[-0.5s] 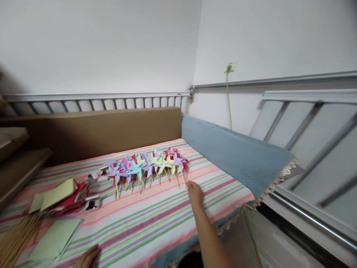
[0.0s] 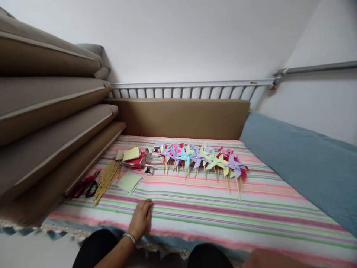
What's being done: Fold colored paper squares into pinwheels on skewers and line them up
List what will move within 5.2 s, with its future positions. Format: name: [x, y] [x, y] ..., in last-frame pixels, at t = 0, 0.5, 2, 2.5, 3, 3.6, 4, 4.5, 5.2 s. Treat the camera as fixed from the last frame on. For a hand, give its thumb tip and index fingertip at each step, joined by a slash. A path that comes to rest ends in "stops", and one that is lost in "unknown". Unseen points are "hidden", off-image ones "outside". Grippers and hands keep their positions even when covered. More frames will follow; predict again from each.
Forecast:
pale yellow pinwheel paper: [131, 153] [131, 153] [129, 155] [139, 162] [142, 162] [144, 165] [146, 166] [146, 166] [149, 172]
left hand: [151, 208]/[155, 204] [118, 163]/[119, 161] [119, 156]/[127, 156] [135, 161]/[137, 158] [138, 161]/[141, 159] [139, 162]/[141, 162] [142, 163]/[144, 161] [144, 166]/[144, 162] [145, 168]/[146, 166]

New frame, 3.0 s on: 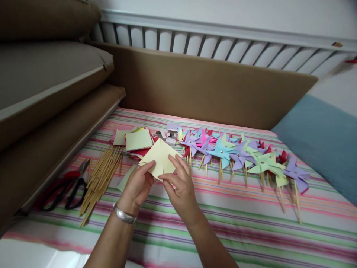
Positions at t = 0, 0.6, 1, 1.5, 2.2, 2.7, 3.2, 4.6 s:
pale yellow pinwheel paper: [160, 159] [163, 163] [166, 164] [165, 165] [170, 174] [161, 170] [152, 168] [165, 171]
left hand: [157, 161]/[160, 155] [161, 165]/[161, 161] [166, 166]/[166, 160] [169, 171]/[164, 159] [171, 175]/[167, 166] [161, 169]/[160, 165] [151, 168]/[152, 163] [167, 177]/[167, 172]
right hand: [167, 178]/[159, 178] [168, 173]/[167, 176] [170, 171]/[171, 173] [170, 172]/[171, 171] [172, 174]/[174, 161] [172, 170]/[176, 157] [166, 181]/[160, 181] [167, 178]/[167, 179]

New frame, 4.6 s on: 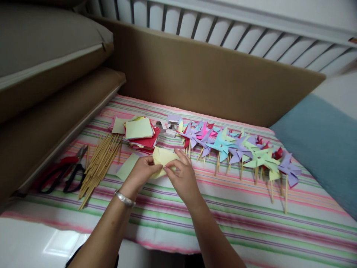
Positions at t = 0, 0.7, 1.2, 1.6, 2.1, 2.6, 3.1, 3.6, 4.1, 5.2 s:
pale yellow pinwheel paper: [163, 161] [164, 167] [169, 176] [173, 167] [169, 164] [152, 157] [160, 162] [160, 164] [161, 165] [171, 165]
left hand: [166, 167]/[166, 162] [166, 171]/[166, 169] [169, 179]/[169, 180] [170, 167]/[171, 161] [172, 164]/[172, 162] [153, 157]/[153, 153] [163, 163]/[163, 160] [166, 165]/[166, 162] [166, 168]/[166, 165] [172, 165]/[172, 160]
right hand: [166, 167]/[166, 168] [167, 169]/[168, 159] [169, 176]/[168, 154] [176, 162]/[182, 147] [172, 161]/[179, 148] [170, 172]/[159, 163] [165, 167]/[164, 168] [167, 166]/[166, 167] [167, 167]/[166, 168] [174, 163]/[178, 150]

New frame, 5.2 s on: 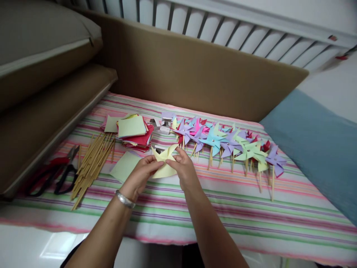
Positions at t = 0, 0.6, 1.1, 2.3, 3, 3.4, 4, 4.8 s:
pale yellow pinwheel paper: [164, 162] [144, 155] [141, 156] [147, 157] [152, 162] stops
left hand: [164, 161]/[165, 157] [145, 154]/[146, 151] [143, 155]/[144, 152] [148, 158]/[149, 156] [156, 164]/[157, 162] [156, 165]/[157, 163] [155, 162]/[156, 160] [158, 161]/[158, 159]
right hand: [166, 159]/[171, 146] [158, 164]/[157, 151] [154, 168]/[149, 166] [155, 167]/[151, 167] [157, 164]/[154, 165] [158, 164]/[158, 162] [159, 162]/[165, 148] [158, 163]/[159, 163]

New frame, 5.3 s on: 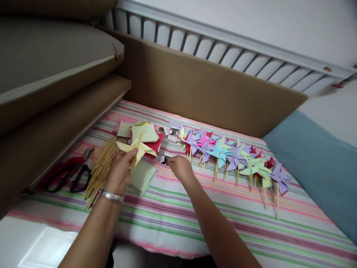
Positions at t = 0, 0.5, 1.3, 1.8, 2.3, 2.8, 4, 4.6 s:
pale yellow pinwheel paper: [138, 147] [130, 147] [138, 150] [157, 158] [172, 161] [171, 163] [172, 165] [174, 168]
left hand: [140, 149]/[137, 147] [132, 147]/[130, 146] [140, 150]/[139, 148] [160, 158]/[158, 156] [175, 161]/[173, 158] [174, 162]/[173, 159] [176, 165]/[175, 163] [179, 168]/[178, 164]
right hand: [171, 164]/[167, 164] [166, 159]/[166, 159] [167, 160]/[166, 162] [175, 169]/[175, 169] [184, 166]/[181, 166] [179, 168]/[175, 168] [177, 168]/[176, 168] [178, 168]/[180, 170]

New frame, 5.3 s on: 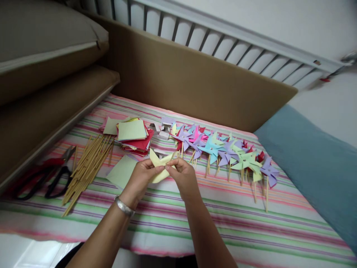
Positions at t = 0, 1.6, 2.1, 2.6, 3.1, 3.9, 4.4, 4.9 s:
pale yellow pinwheel paper: [161, 165] [129, 196] [156, 184] [174, 175] [167, 177] stops
left hand: [166, 166]/[166, 162] [125, 196]/[132, 186] [155, 183]/[154, 183] [170, 171]/[174, 170] [162, 169]/[165, 168] stops
right hand: [166, 166]/[167, 166] [98, 141]/[97, 139] [172, 162]/[171, 159] [174, 163]/[172, 164] [168, 165]/[167, 166] stops

